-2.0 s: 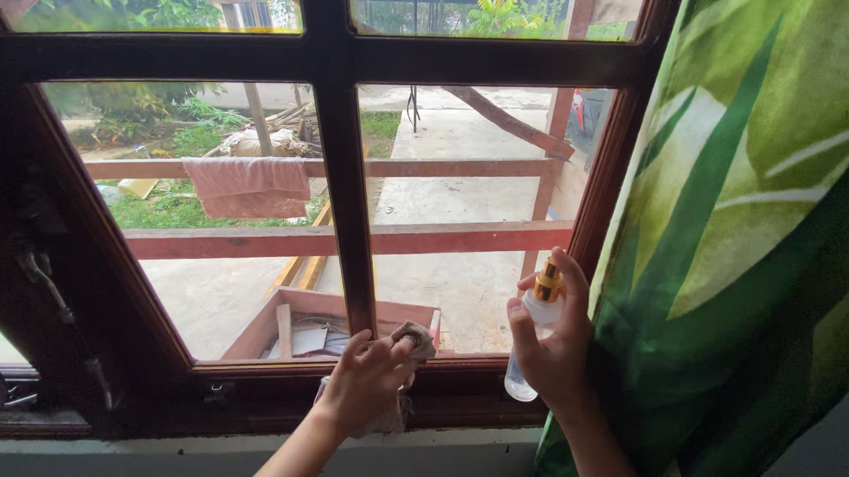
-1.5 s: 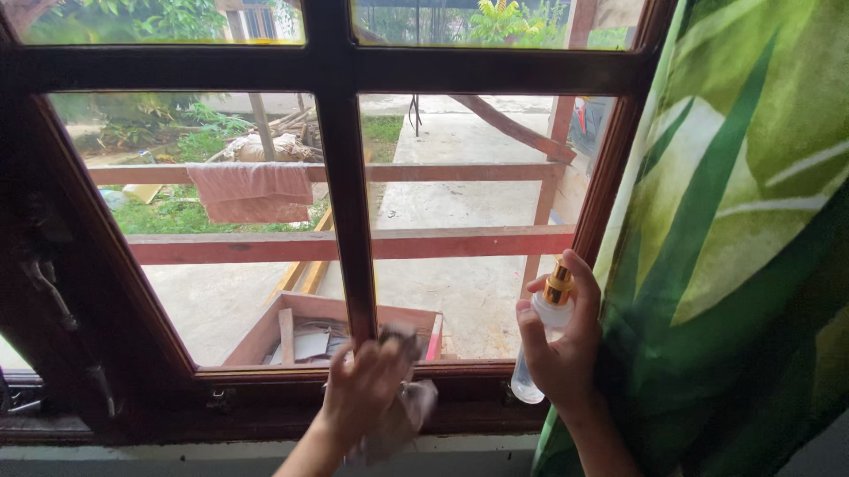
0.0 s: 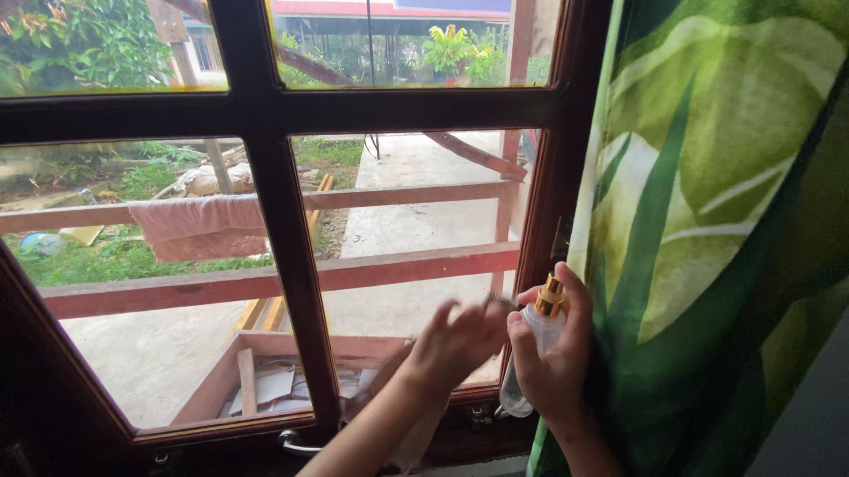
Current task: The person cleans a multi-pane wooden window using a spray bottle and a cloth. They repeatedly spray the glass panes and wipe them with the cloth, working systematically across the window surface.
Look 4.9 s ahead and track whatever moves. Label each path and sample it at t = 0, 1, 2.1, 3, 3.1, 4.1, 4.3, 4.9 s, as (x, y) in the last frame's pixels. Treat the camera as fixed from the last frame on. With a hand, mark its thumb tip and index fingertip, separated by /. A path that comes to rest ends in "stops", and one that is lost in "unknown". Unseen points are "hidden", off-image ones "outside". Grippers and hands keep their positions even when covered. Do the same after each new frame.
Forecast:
clear spray bottle with gold nozzle: (535, 344) (529, 318) (499, 77) outside outside outside outside outside
beige checked cleaning cloth: (431, 378) (428, 318) (366, 69) outside outside (433, 169) (397, 87) (414, 149)
left hand: (496, 319)/(502, 310) (438, 324)/(440, 297) (369, 72)/(360, 25) (398, 8)/outside outside (495, 154)/(493, 113) (404, 101)/(401, 47) (552, 118)/(571, 78)
right hand: (517, 319)/(559, 267) (505, 287)/(555, 218) (463, 87)/(496, 12) outside outside outside (559, 2)/outside outside

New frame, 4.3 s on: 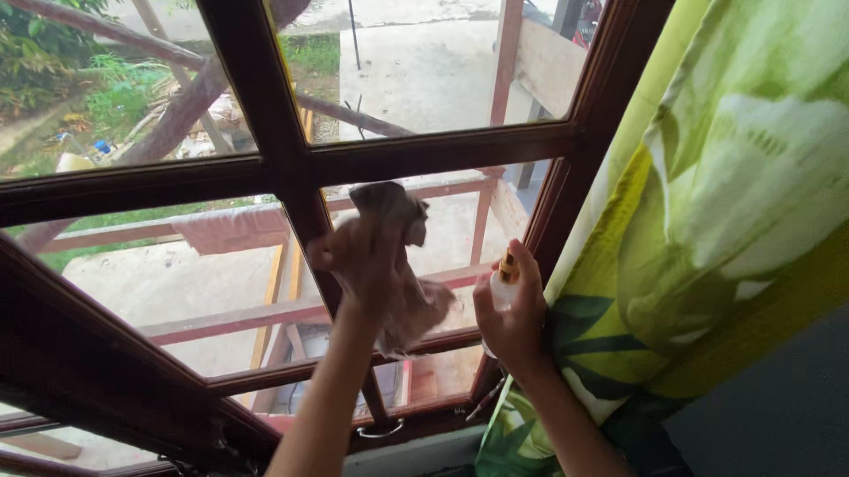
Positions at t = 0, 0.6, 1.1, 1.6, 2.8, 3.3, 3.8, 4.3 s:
clear spray bottle with gold nozzle: (501, 297) (533, 282) (535, 289) (534, 290) (486, 328) (502, 334) (503, 329) (510, 323)
beige checked cleaning cloth: (398, 258) (412, 315) (441, 324) (469, 324) (395, 354) (427, 304) (438, 291) (458, 238)
left hand: (403, 260)/(399, 235) (489, 285)/(499, 271) (476, 299)/(494, 287) (488, 285)/(491, 277) (400, 348)/(392, 336) (439, 309)/(442, 290) (452, 288)/(460, 273) (469, 240)/(478, 224)
right hand: (484, 284)/(516, 249) (516, 258)/(558, 221) (517, 268)/(558, 233) (518, 268)/(560, 234) (473, 323)/(485, 299) (485, 326)/(506, 298) (487, 316)/(515, 290) (493, 310)/(529, 287)

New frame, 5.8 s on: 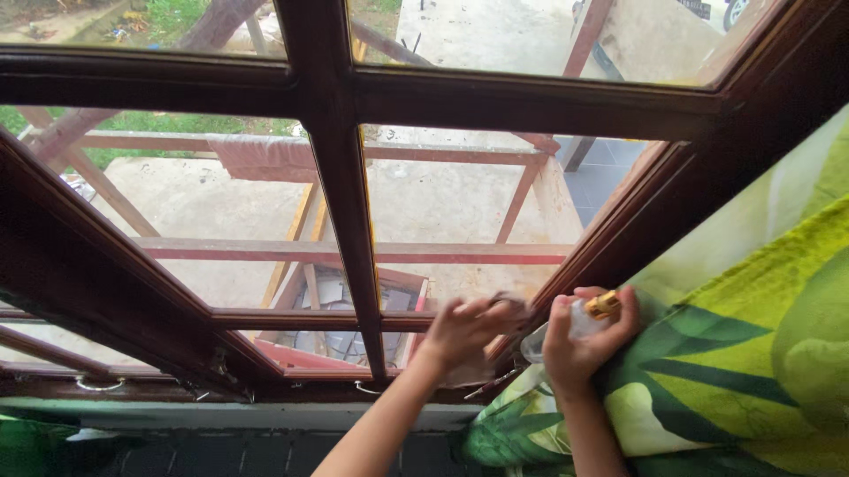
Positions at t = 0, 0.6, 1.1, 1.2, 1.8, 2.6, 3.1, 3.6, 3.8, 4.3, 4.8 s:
clear spray bottle with gold nozzle: (570, 325) (501, 324) (479, 321) (478, 321) (527, 325) (544, 318) (530, 323) (532, 321) (554, 322) (582, 329) (580, 332)
beige checked cleaning cloth: (488, 334) (407, 328) (407, 336) (407, 336) (468, 274) (442, 316) (446, 311) (435, 321) (491, 238) (544, 246) (499, 330)
left hand: (502, 322)/(531, 307) (402, 335)/(426, 315) (408, 340)/(413, 318) (410, 340)/(415, 318) (461, 278)/(475, 267) (439, 313)/(454, 306) (445, 309)/(467, 293) (434, 317)/(456, 306) (478, 259)/(488, 247) (544, 238)/(566, 224) (494, 331)/(520, 315)
right hand: (562, 302)/(629, 289) (481, 313)/(513, 289) (465, 310)/(477, 284) (465, 309)/(477, 284) (502, 316)/(540, 289) (521, 297)/(569, 269) (510, 306)/(551, 280) (514, 304)/(559, 277) (541, 302)/(598, 282) (568, 310)/(633, 294) (571, 308)/(635, 289)

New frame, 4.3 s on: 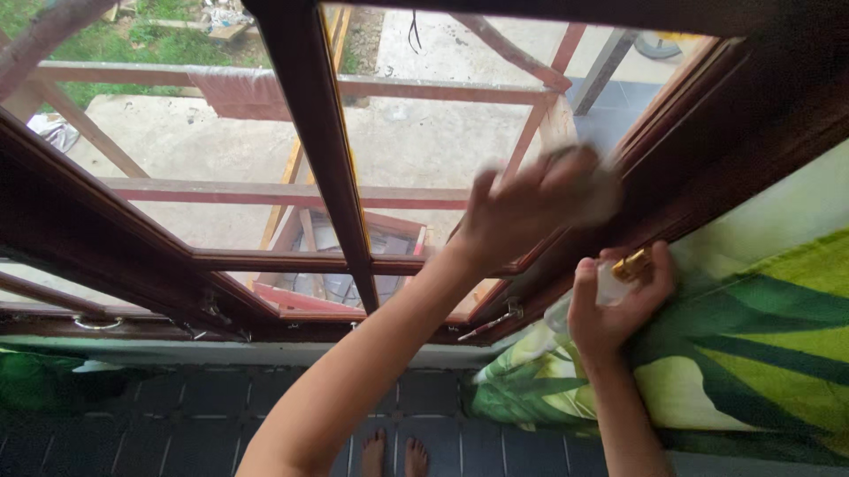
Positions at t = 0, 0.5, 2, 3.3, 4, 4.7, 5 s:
clear spray bottle with gold nozzle: (600, 288) (598, 291) (340, 264) (351, 244) (331, 314) (366, 327) (357, 322)
beige checked cleaning cloth: (564, 196) (506, 291) (186, 258) (216, 265) (203, 305) (324, 269) (292, 281)
left hand: (564, 188)/(592, 169) (500, 291)/(529, 275) (170, 273)/(153, 232) (193, 272)/(195, 234) (180, 312)/(169, 280) (328, 274)/(341, 262) (279, 293)/(287, 276)
right hand: (585, 268)/(660, 250) (588, 265)/(663, 244) (323, 243)/(342, 185) (338, 220)/(370, 182) (323, 301)/(336, 276) (362, 304)/(401, 283) (349, 302)/(385, 278)

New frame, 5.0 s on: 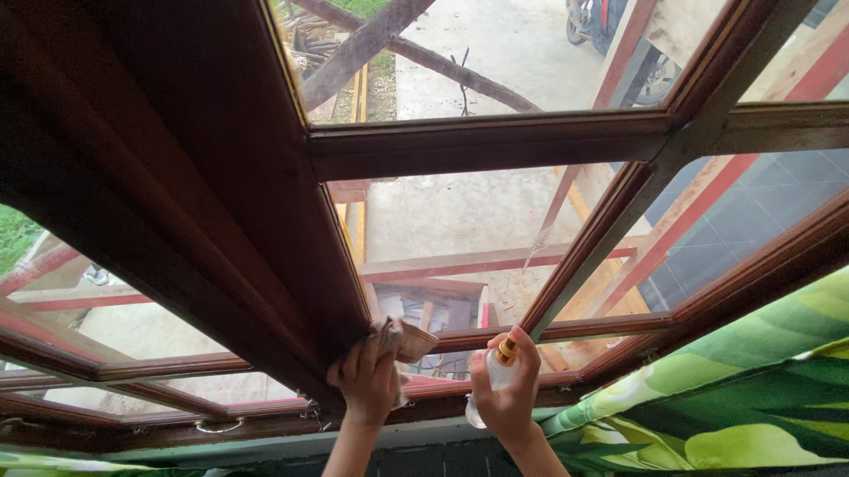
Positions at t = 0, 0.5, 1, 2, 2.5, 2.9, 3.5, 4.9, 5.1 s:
clear spray bottle with gold nozzle: (494, 376) (522, 376) (506, 381) (499, 359) (541, 365) (485, 362) (509, 369) (527, 369) (565, 366)
beige checked cleaning cloth: (398, 344) (493, 337) (406, 369) (452, 329) (487, 328) (385, 340) (383, 312) (490, 285) (521, 284)
left hand: (387, 358)/(394, 341) (506, 351)/(507, 331) (442, 353)/(437, 332) (466, 336)/(466, 325) (507, 327)/(508, 318) (386, 335)/(379, 315) (384, 325)/(375, 298) (512, 297)/(518, 278) (552, 292)/(561, 271)
right hand: (477, 358)/(515, 331) (506, 356)/(552, 331) (490, 362)/(534, 334) (489, 337)/(532, 318) (533, 342)/(583, 322) (468, 346)/(506, 323) (495, 346)/(551, 323) (516, 341)/(587, 320) (554, 335)/(634, 319)

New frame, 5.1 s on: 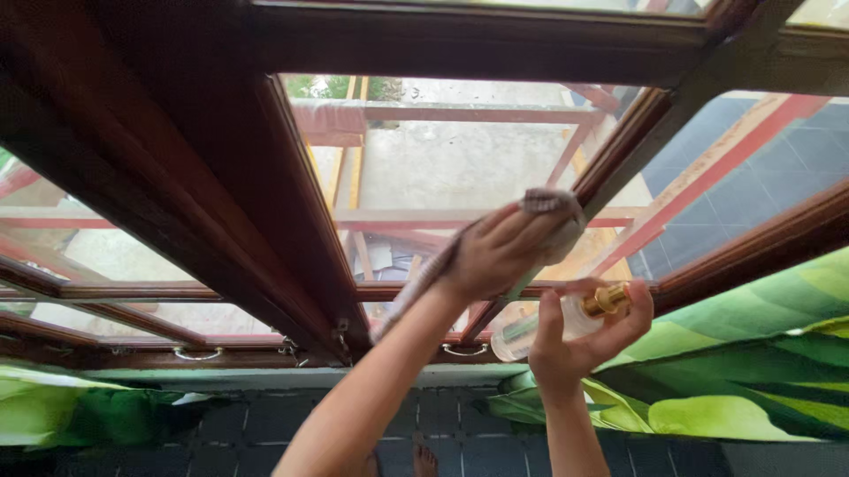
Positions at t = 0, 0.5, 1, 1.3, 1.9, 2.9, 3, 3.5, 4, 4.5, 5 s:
clear spray bottle with gold nozzle: (557, 321) (566, 288) (547, 294) (602, 307) (542, 300) (551, 321) (531, 309) outside outside outside (625, 98)
beige checked cleaning cloth: (524, 236) (601, 176) (422, 142) (566, 194) (481, 174) (399, 257) (378, 246) (412, 85) (366, 84) (358, 71) (337, 71)
left hand: (556, 248)/(569, 226) (610, 191)/(636, 163) (409, 174)/(400, 119) (585, 202)/(611, 183) (479, 187)/(490, 150) (415, 252)/(423, 230) (379, 243)/(390, 220) (382, 105)/(389, 6) (338, 116)/(315, 16) (340, 100)/outside (320, 98)/outside
right hand: (551, 289)/(639, 281) (558, 254)/(666, 251) (538, 268)/(638, 245) (598, 270)/(710, 268) (529, 268)/(625, 251) (549, 291)/(642, 276) (524, 274)/(612, 245) outside unknown

